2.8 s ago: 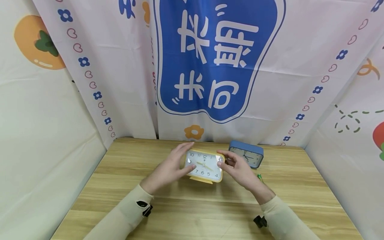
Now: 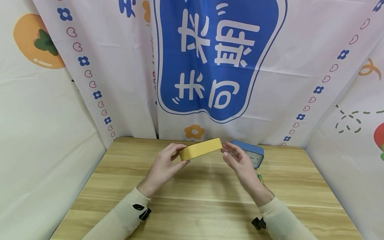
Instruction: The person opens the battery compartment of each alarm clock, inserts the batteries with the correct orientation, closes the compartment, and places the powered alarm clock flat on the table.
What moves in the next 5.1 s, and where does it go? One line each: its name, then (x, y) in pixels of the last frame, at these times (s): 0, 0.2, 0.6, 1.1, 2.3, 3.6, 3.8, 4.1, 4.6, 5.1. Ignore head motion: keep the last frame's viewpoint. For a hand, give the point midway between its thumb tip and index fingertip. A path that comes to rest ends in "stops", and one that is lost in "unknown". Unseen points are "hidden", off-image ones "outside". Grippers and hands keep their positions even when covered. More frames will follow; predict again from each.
yellow alarm clock: (201, 149) (201, 150) (202, 151) (203, 154) (206, 157) (205, 169) (204, 174) (203, 181) (203, 188) (204, 184)
left hand: (183, 156) (182, 156) (185, 159) (189, 164) (196, 171) (188, 154) (186, 154) (187, 157) (191, 167) (190, 164)
right hand: (219, 147) (219, 149) (217, 151) (214, 153) (214, 154) (211, 158) (209, 162) (206, 166) (203, 171) (204, 167)

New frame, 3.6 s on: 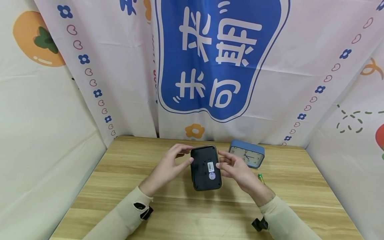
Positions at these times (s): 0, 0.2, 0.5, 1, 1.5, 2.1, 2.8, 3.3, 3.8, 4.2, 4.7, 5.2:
yellow alarm clock: (206, 168) (205, 173) (203, 181) (203, 187) (204, 184) (205, 171) (206, 170) (206, 176) (206, 184) (206, 187) stops
left hand: (188, 153) (187, 153) (187, 157) (191, 166) (191, 163) (186, 156) (186, 157) (188, 164) (193, 182) (193, 184) stops
right hand: (212, 158) (209, 161) (207, 166) (204, 171) (205, 167) (209, 159) (212, 160) (211, 165) (209, 170) (209, 173) (210, 175) (211, 170)

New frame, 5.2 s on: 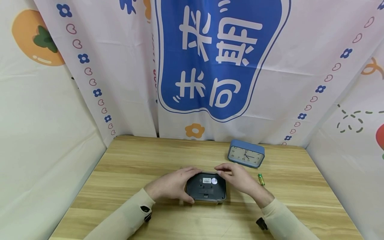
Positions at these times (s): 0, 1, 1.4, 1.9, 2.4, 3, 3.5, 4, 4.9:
right hand: (211, 170) (203, 178) (201, 182) (201, 185) (202, 185) (202, 185) (200, 185) (199, 189) (203, 184)

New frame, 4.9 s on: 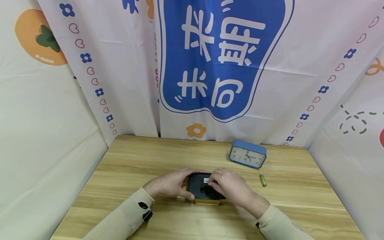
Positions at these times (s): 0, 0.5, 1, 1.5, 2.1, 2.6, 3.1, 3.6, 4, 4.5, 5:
black battery cover: (206, 187) (214, 174) (221, 169) (226, 168) (229, 170) (229, 171) (230, 172) (233, 173) stops
right hand: (204, 184) (212, 174) (218, 169) (222, 167) (226, 169) (227, 172) (227, 174) (228, 169) (233, 167) (243, 169) (251, 171)

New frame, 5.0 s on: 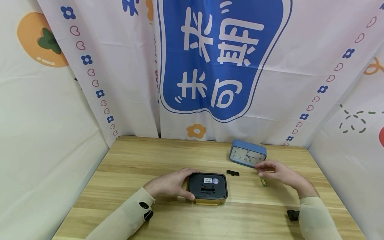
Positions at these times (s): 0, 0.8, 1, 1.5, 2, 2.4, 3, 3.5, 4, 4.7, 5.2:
green and gold battery: (263, 181) (266, 181) (267, 180) (269, 180) (269, 179) (269, 179) (260, 175) (249, 174) (240, 174) (229, 178) (222, 181)
right hand: (251, 170) (256, 176) (257, 177) (260, 177) (263, 177) (264, 178) (255, 177) (244, 175) (235, 176) (223, 179) (216, 182)

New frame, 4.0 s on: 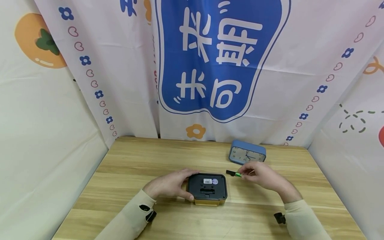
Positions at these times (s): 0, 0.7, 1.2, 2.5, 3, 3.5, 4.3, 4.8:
green and gold battery: (239, 175) (228, 179) (221, 182) (209, 190) stops
right hand: (234, 176) (222, 179) (215, 182) (206, 192) (204, 193) (200, 192) (201, 192) (204, 185)

